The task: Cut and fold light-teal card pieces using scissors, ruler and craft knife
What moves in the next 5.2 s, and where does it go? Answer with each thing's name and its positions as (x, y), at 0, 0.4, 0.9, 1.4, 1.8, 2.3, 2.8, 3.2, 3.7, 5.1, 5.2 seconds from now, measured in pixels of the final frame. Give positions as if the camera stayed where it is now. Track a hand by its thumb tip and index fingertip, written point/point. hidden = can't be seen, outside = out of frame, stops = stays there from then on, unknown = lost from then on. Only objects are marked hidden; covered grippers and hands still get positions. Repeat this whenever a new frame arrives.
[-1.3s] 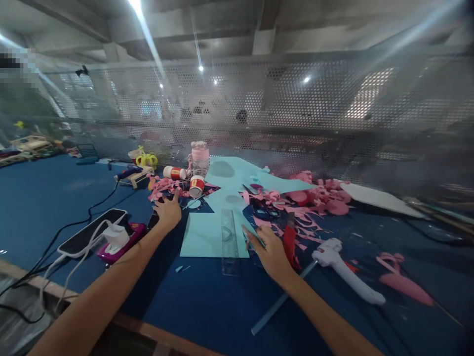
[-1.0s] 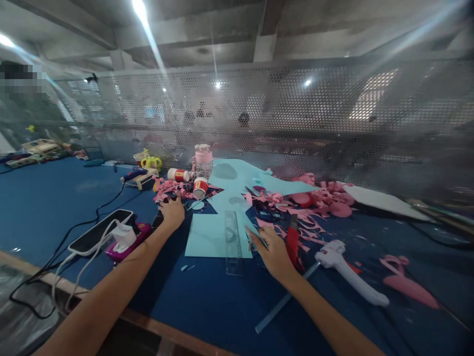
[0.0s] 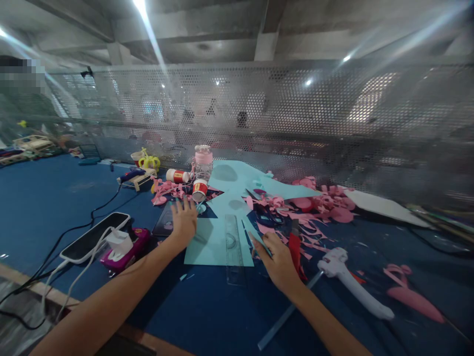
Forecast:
light-teal card strip: (254, 232) (256, 229) (257, 230) (257, 228) (260, 230) (265, 211) (302, 168) (292, 183) (273, 187) (258, 181) (256, 178)
left hand: (194, 213)/(193, 201) (180, 207)/(163, 198) (182, 209)/(166, 201) (184, 209)/(170, 202) (191, 205)/(176, 194) (275, 226)/(267, 234) (252, 190)/(251, 169) (257, 199)/(255, 186) (257, 210)/(263, 173) (257, 186)/(248, 196) (258, 187)/(248, 197)
right hand: (254, 239)/(256, 253) (256, 237)/(258, 251) (258, 238)/(261, 252) (260, 237)/(261, 252) (260, 237)/(260, 250) (265, 227)/(259, 239) (289, 164)/(276, 171) (289, 171)/(277, 173) (292, 173)/(287, 165) (255, 194)/(262, 203) (254, 197)/(261, 207)

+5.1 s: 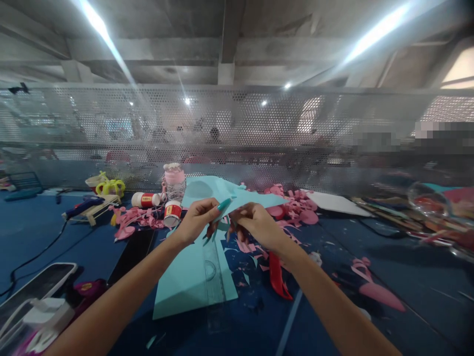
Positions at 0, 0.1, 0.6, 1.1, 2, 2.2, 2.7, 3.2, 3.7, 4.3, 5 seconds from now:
light-teal card strip: (226, 201) (223, 198) (227, 205) (223, 203) (228, 195) (227, 196) (219, 205) (219, 210) (228, 199) (228, 207) (220, 208)
left hand: (224, 206)/(218, 217) (225, 207)/(218, 218) (223, 205)/(219, 200) (226, 208)/(219, 195) (217, 198)/(214, 205) (215, 196)/(214, 206) (216, 201)/(214, 210) (218, 199)/(218, 206) (224, 210)/(220, 214) (221, 204)/(219, 210) (209, 193)/(206, 198)
right hand: (224, 216)/(233, 224) (223, 219)/(232, 229) (230, 200)/(224, 209) (228, 204)/(222, 206) (240, 201)/(245, 189) (230, 207)/(230, 193) (220, 209)/(218, 206) (220, 215)/(225, 214) (228, 209)/(235, 210) (233, 200)/(240, 210) (224, 208)/(228, 214)

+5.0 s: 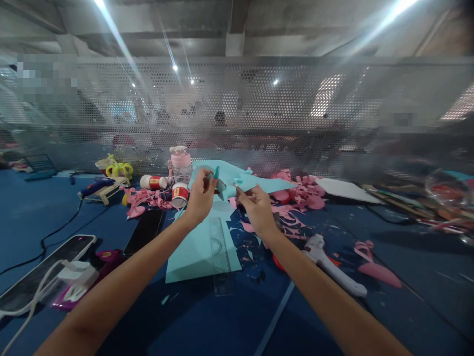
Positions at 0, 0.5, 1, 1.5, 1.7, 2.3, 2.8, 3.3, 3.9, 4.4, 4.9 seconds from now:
light-teal card strip: (229, 189) (220, 192) (235, 186) (233, 184) (229, 187) (226, 203) (235, 190) stops
left hand: (219, 174)/(215, 179) (211, 176)/(211, 179) (235, 186)/(228, 176) (227, 182)/(216, 172) (222, 177)/(214, 170) (230, 214)/(233, 194) (241, 192)/(230, 196) (229, 183)/(227, 187) (231, 185)/(232, 182) (235, 194)/(233, 191) (235, 190)/(228, 203)
right hand: (234, 189)/(237, 195) (230, 191)/(229, 195) (242, 184)/(242, 186) (239, 185)/(242, 186) (232, 191)/(236, 195) (228, 198)/(237, 209) (240, 188)/(244, 202) (238, 184)/(242, 192) (240, 180)/(245, 199) (241, 180)/(242, 196) (236, 184)/(239, 204)

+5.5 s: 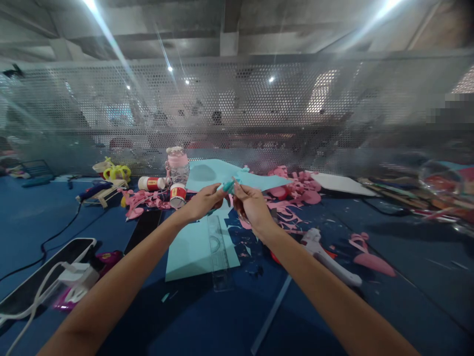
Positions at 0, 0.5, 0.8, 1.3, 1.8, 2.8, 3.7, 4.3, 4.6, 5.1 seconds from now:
left hand: (231, 187)/(222, 199) (235, 193)/(224, 202) (234, 190)/(221, 193) (235, 191)/(222, 199) (228, 184)/(226, 196) (235, 188)/(227, 191) (226, 185)/(221, 195) (228, 183)/(222, 197) (227, 183)/(221, 194) (224, 179)/(226, 193)

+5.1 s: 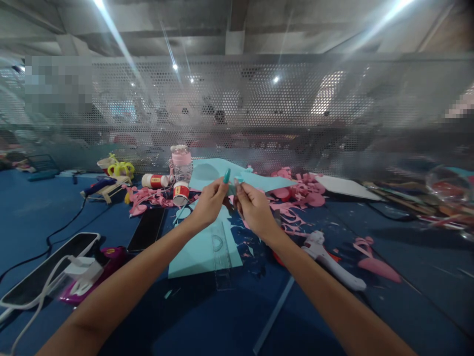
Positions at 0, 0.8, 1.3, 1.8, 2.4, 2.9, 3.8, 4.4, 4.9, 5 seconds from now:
left hand: (230, 179)/(230, 193) (228, 182)/(221, 197) (232, 182)/(225, 197) (234, 186)/(226, 197) (234, 184)/(227, 195) (233, 184)/(226, 197) (229, 184)/(227, 203) (230, 184)/(224, 197) stops

